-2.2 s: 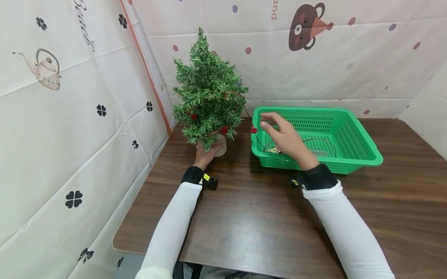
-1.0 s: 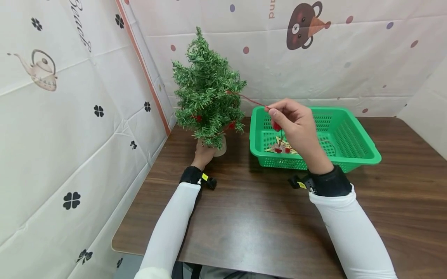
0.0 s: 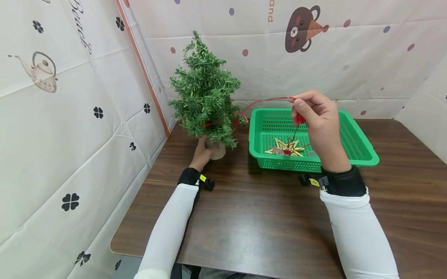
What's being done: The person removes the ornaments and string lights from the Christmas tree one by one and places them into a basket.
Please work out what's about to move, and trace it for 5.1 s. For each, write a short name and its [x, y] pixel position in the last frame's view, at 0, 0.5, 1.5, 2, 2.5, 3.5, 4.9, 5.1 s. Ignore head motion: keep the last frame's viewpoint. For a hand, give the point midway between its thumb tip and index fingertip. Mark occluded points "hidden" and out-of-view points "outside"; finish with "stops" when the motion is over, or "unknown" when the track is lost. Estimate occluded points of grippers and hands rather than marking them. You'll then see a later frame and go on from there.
red string lights: [279, 98] [290, 96] [302, 96] [304, 97] [312, 98] [318, 100] [266, 150] [261, 144]
right hand: [296, 101] [318, 92] [351, 81] [363, 82] [371, 84] [372, 90] [305, 152] [301, 148]

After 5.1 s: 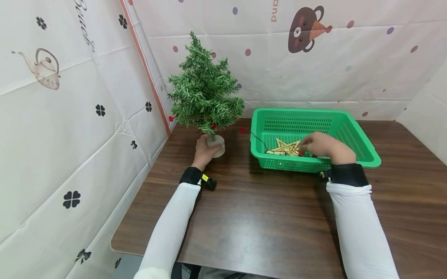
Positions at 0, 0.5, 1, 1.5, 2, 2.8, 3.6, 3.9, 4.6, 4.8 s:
red string lights: [267, 149] [267, 149] [267, 149] [247, 133] [254, 130] [270, 125] [275, 123] [282, 116] [293, 106] [297, 106]
right hand: [302, 149] [289, 136] [267, 132] [246, 135] [253, 132] [270, 126] [277, 123] [287, 116] [316, 103] [325, 100]

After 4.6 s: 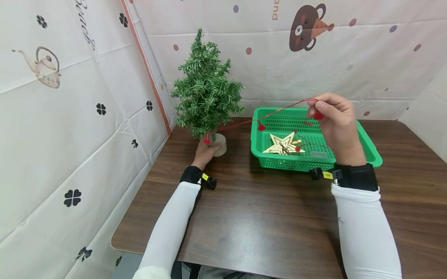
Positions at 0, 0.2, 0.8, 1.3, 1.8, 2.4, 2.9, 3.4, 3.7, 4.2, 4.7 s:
red string lights: [293, 105] [297, 105] [304, 104] [306, 103] [307, 111] [299, 126] [300, 151] [299, 153] [305, 154] [303, 154] [274, 142]
right hand: [316, 102] [326, 99] [341, 94] [356, 92] [367, 90] [325, 116] [305, 149] [300, 153] [284, 140] [244, 139] [251, 129]

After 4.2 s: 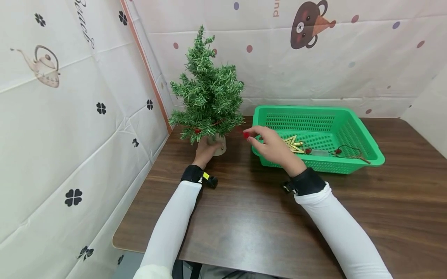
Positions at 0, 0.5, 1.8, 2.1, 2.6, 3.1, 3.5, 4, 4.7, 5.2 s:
red string lights: [308, 150] [279, 139] [259, 156] [260, 159] [279, 139] [311, 115] [310, 127] [319, 127] [314, 130] [311, 130]
right hand: [247, 137] [255, 126] [266, 151] [269, 156] [284, 137] [313, 114] [320, 104] [346, 80] [329, 94] [328, 95]

